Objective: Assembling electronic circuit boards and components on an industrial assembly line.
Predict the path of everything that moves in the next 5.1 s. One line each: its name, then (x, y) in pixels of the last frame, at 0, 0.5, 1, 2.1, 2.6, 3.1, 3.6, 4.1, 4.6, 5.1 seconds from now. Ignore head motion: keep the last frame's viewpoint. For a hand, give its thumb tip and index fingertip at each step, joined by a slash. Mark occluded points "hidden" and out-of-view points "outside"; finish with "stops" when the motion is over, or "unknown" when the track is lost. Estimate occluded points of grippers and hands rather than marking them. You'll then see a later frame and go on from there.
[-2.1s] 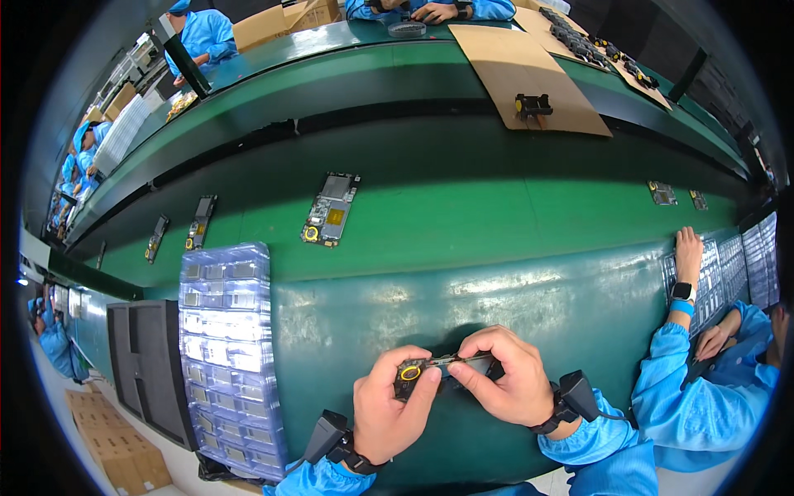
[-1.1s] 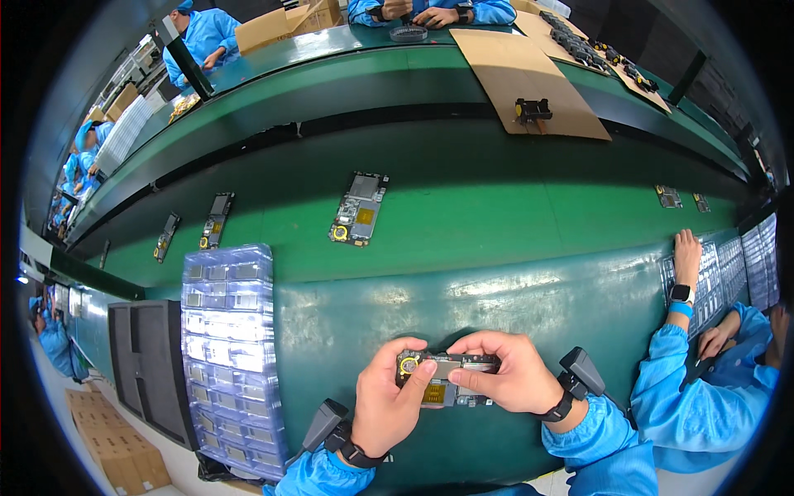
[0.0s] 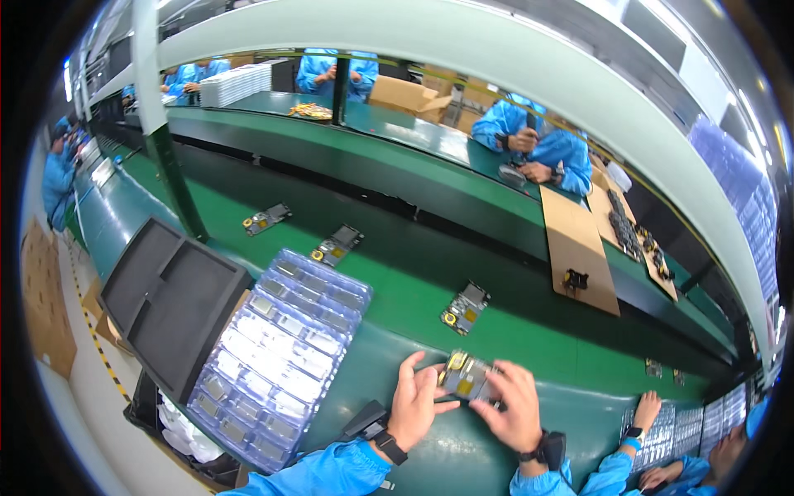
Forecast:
circuit board with yellow ring: (471, 378) (429, 281) (456, 305) stops
circuit board with yellow ring: (337, 246) (337, 246) (337, 246) (337, 246) (385, 249) (388, 265) (425, 250) (449, 366) (469, 398) (472, 406)
left hand: (434, 373)/(427, 356) (448, 372)/(440, 357) (452, 384)/(482, 386) (417, 370)/(450, 366) (425, 375)/(455, 371) (442, 383)/(461, 376) (452, 392)/(460, 377) (442, 385)/(447, 361) (450, 401)/(454, 387) (453, 406)/(456, 397)
right hand: (474, 402)/(488, 370) (415, 299)/(420, 277) (304, 308)/(300, 277) (307, 278)/(303, 264) (365, 263)/(372, 243) (371, 281)/(397, 251) (413, 255)/(429, 245) (448, 393)/(454, 373) (471, 415)/(475, 403) (485, 411)/(486, 397)

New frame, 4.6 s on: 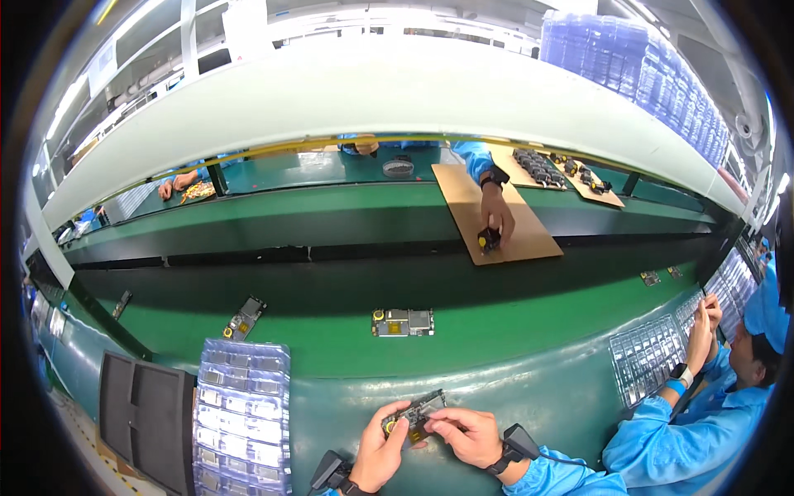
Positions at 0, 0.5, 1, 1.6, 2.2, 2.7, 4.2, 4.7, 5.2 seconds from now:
circuit board with yellow ring: (416, 415) (422, 424) (424, 427) (429, 448) (427, 449) stops
small metal shield cover: hidden (433, 417) (430, 428) (425, 438) (426, 442) (425, 445) stops
left hand: (405, 422)/(407, 405) (407, 427)/(410, 416) (415, 430)/(418, 433) (410, 435)/(421, 440) (397, 436)/(411, 418) (405, 451)/(413, 420) (411, 447)/(410, 429) (407, 452)/(409, 429) (406, 453)/(409, 428)
right hand: (433, 427)/(432, 415) (445, 419)/(440, 405) (440, 439)/(436, 421) (444, 449)/(437, 439) (444, 454)/(435, 446) (447, 455)/(434, 448) (442, 459)/(434, 451) stops

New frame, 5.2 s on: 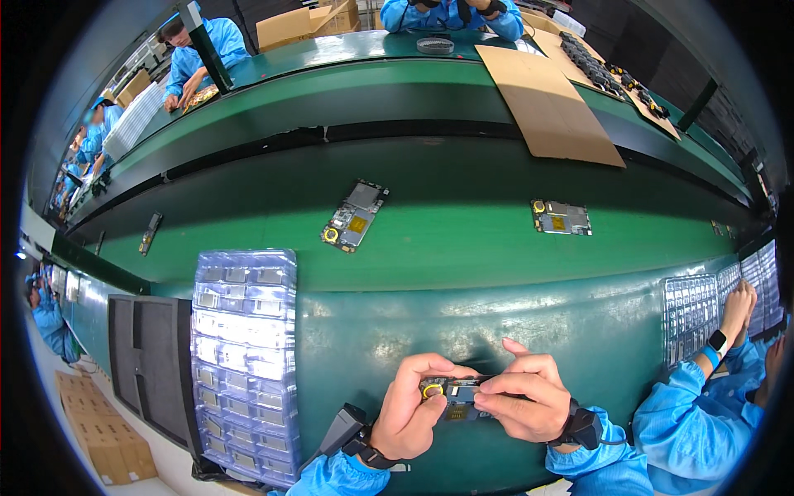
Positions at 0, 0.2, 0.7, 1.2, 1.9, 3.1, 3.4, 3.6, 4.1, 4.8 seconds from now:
small metal shield cover: (462, 392) (461, 392) (460, 393) (459, 385) (463, 390) (456, 377) stops
left hand: (438, 395)/(446, 365) (439, 394)/(447, 364) (443, 390)/(442, 368) (447, 384)/(436, 363) (455, 391)/(454, 377) (449, 379)/(439, 352) (454, 382)/(443, 352) (456, 383)/(443, 351) (448, 376)/(442, 349) (442, 375)/(439, 344)
right hand: (480, 406)/(475, 402) (479, 407)/(474, 401) (483, 405)/(477, 398) (482, 397)/(474, 389) (472, 389)/(469, 371) (462, 384)/(454, 364) (465, 381)/(455, 365) (466, 381)/(457, 366) (468, 377)/(459, 366) (467, 374)/(456, 359)

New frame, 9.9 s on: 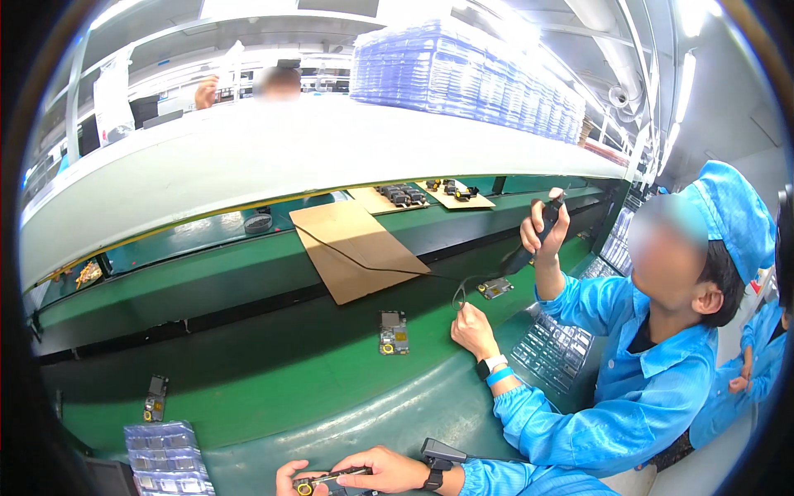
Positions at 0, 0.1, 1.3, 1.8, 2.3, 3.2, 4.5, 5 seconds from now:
circuit board with yellow ring: (333, 485) (333, 485) hidden hidden hidden (288, 391) (281, 398) (283, 397)
left hand: (323, 483)/(305, 462) (324, 484)/(306, 462) (307, 475)/(288, 453) (411, 388)/(396, 378) (346, 431)/(327, 414) (268, 400)/(261, 387) stops
right hand: (341, 483)/(337, 479) (341, 484)/(337, 479) (332, 485)/(328, 477) (335, 479)/(335, 478) (335, 475)/(329, 469) (310, 377)/(304, 373) (304, 392)/(299, 382) unknown

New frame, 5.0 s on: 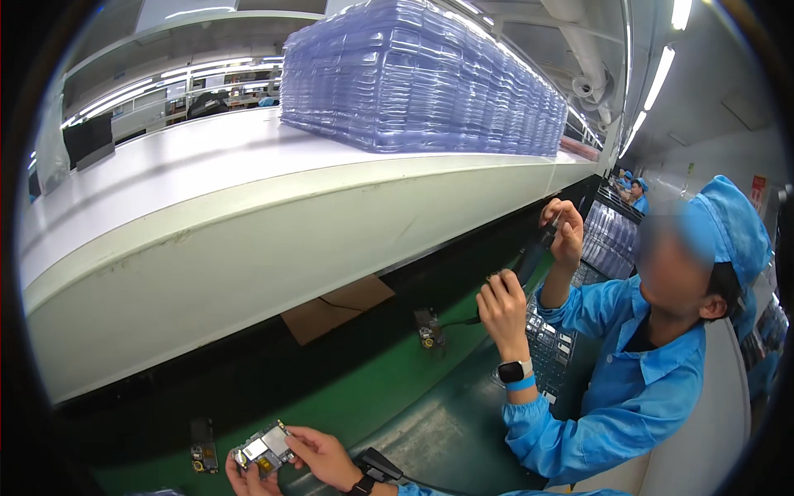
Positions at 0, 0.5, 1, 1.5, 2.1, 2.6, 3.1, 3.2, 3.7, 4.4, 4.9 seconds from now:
circuit board with yellow ring: (264, 450) (266, 449) (270, 448) (274, 449) (281, 442) (312, 409) (311, 408) (313, 407) (307, 407) (307, 398) (312, 392)
circuit board with yellow ring: (202, 445) (202, 445) (202, 445) (202, 445) (202, 445) (202, 445) (224, 456) (217, 463) (173, 467) (159, 484) (182, 479)
small metal shield cover: (254, 449) (256, 448) (262, 447) (265, 447) (269, 440) (301, 403) (302, 404) (303, 402) (297, 402) (299, 394) (305, 389)
left hand: (251, 461)/(240, 448) (253, 462)/(242, 448) (259, 462)/(244, 449) (260, 461)/(246, 448) (257, 466)/(236, 451) (270, 462)/(234, 449) (282, 454)/(256, 438) (274, 452)/(250, 436) (211, 458)/(192, 446) (197, 462)/(194, 444) (197, 466)/(196, 447)

